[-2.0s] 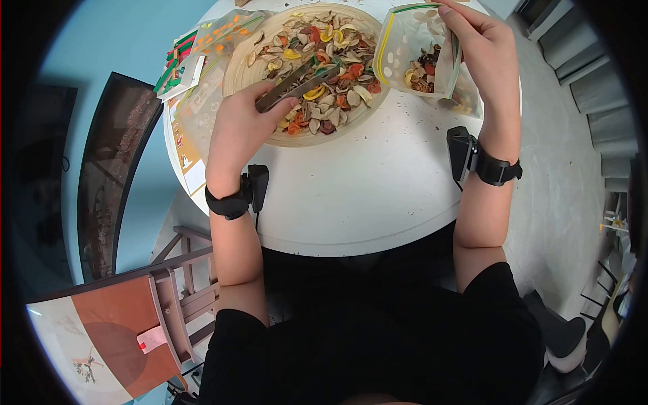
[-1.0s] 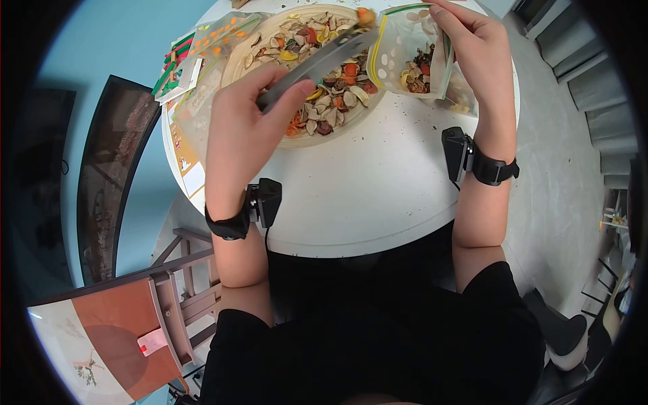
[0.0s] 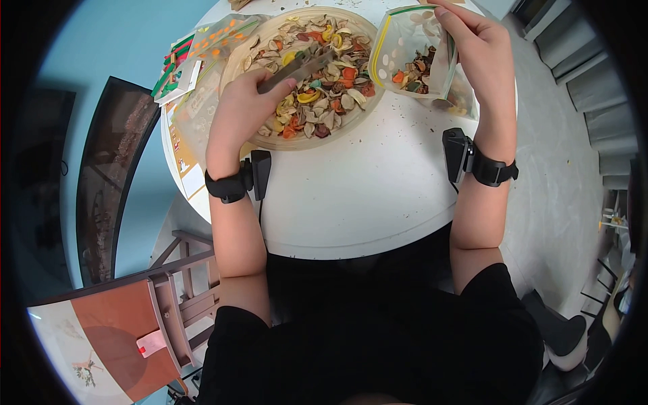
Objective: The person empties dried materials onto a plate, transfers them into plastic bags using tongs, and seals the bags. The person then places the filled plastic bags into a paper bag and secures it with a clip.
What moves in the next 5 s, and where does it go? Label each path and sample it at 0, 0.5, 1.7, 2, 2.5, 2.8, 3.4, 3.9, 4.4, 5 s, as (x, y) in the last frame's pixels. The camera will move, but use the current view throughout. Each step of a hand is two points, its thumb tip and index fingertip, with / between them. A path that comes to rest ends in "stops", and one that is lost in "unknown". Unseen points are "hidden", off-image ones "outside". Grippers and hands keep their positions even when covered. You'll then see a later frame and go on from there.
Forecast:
metal tongs: (297, 70) (292, 80) (317, 73) (261, 79) (270, 106) (236, 94) (275, 97) (275, 73) (341, 72) (290, 72)
left hand: (293, 81)/(275, 93) (287, 90)/(270, 99) (309, 91)/(282, 86) (255, 95)/(238, 105) (260, 124)/(242, 120) (232, 110)/(216, 121) (272, 108)/(252, 118) (265, 96)/(251, 111) (332, 93)/(317, 98) (289, 83)/(267, 96)
right hand: (440, 9)/(430, 4) (436, 9)/(426, 6) (457, 6)/(447, 1) (456, 7)/(446, 3) (453, 6)/(442, 2) (452, 4)/(444, 0) (446, 7)/outside (431, 8)/(422, 3) (428, 9)/(420, 5) (436, 9)/(426, 3)

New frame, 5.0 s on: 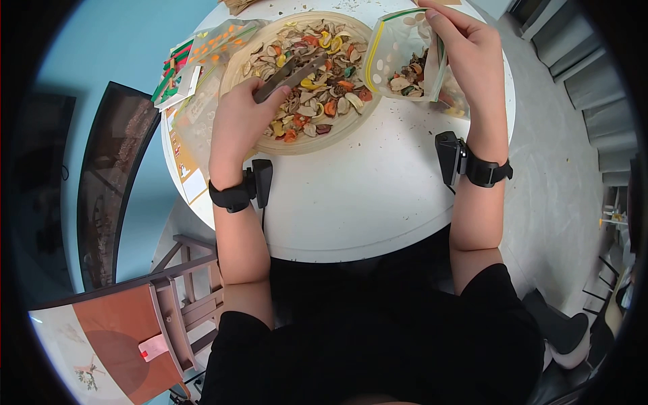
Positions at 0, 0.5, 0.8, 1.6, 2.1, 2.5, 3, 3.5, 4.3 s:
metal tongs: (289, 77) (290, 81) (287, 76) (281, 54) (287, 91) (280, 83) (319, 56) (285, 88) (285, 73)
left hand: (288, 88)/(266, 101) (286, 93)/(268, 103) (283, 89)/(265, 102) (278, 73)/(264, 84) (287, 99)/(264, 103) (279, 93)/(265, 105) (310, 81)/(295, 86) (281, 101)/(262, 111) (279, 89)/(261, 107)

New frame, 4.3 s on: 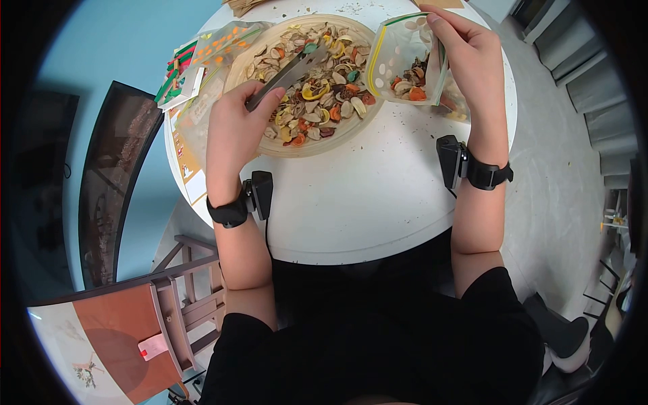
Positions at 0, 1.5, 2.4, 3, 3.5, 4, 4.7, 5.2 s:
metal tongs: (289, 76) (304, 67) (296, 98) (293, 63) (270, 140) (276, 90) (284, 82) (292, 59)
left hand: (282, 92)/(264, 109) (301, 90)/(280, 91) (294, 117)/(271, 112) (289, 76)/(266, 81) (265, 163)/(244, 157) (274, 102)/(258, 114) (276, 99)/(263, 107) (286, 83)/(272, 89)

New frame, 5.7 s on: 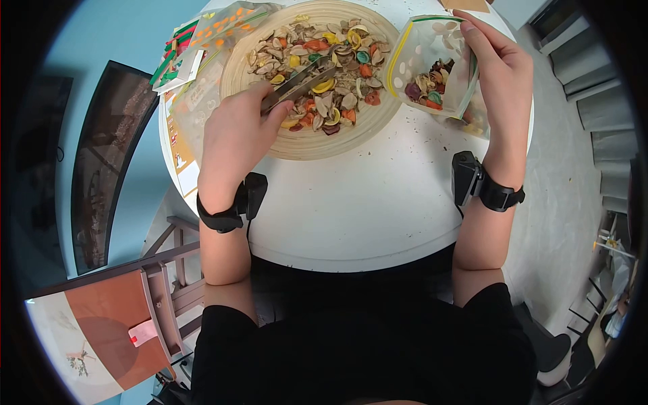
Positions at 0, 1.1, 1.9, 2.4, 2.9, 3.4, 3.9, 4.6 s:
metal tongs: (300, 83) (265, 88) (292, 91) (348, 77) (255, 88) (289, 94) (362, 86) (302, 88)
left hand: (289, 104)/(272, 101) (257, 105)/(239, 124) (285, 107)/(265, 112) (334, 110)/(311, 107) (247, 102)/(231, 116) (281, 109)/(263, 112) (341, 110)/(318, 108) (296, 104)/(276, 103)
right hand: (465, 22)/(457, 10) (465, 30)/(455, 17) (462, 28)/(453, 16) (461, 28)/(451, 16) (463, 28)/(454, 18) (462, 28)/(454, 17) (454, 29)/(446, 18) (464, 27)/(455, 16)

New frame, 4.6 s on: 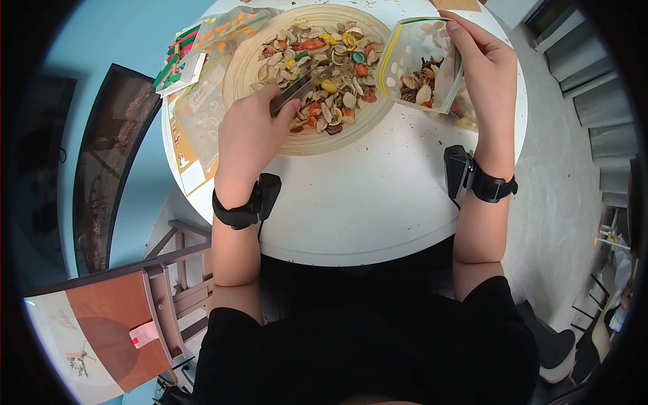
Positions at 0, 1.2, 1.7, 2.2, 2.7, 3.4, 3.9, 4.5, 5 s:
metal tongs: (301, 87) (260, 64) (297, 86) (311, 58) (310, 42) (303, 116) (279, 99) (285, 89) (362, 75)
left hand: (295, 102)/(277, 102) (255, 78)/(238, 92) (294, 95)/(275, 98) (303, 81)/(285, 90) (312, 64)/(289, 62) (290, 132)/(271, 117) (270, 117)/(250, 115) (281, 103)/(264, 110) (351, 100)/(325, 102)

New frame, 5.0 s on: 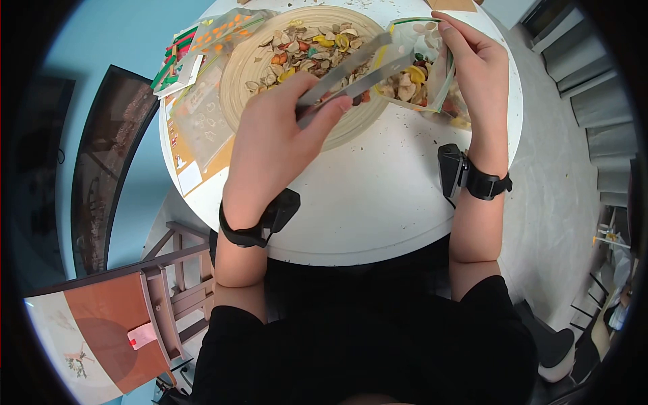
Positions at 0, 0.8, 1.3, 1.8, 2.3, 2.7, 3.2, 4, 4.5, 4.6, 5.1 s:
metal tongs: (354, 75) (296, 83) (290, 71) (343, 68) (314, 86) (298, 94) (295, 77) (279, 123) (280, 98) (282, 87) (308, 54)
left hand: (343, 100)/(318, 102) (293, 94)/(274, 97) (287, 86)/(270, 94) (332, 93)/(309, 96) (309, 105)/(283, 100) (291, 110)/(275, 111) (284, 99)/(268, 106) (273, 145)/(250, 140) (276, 110)/(259, 116) (273, 106)/(257, 113) (305, 78)/(283, 85)

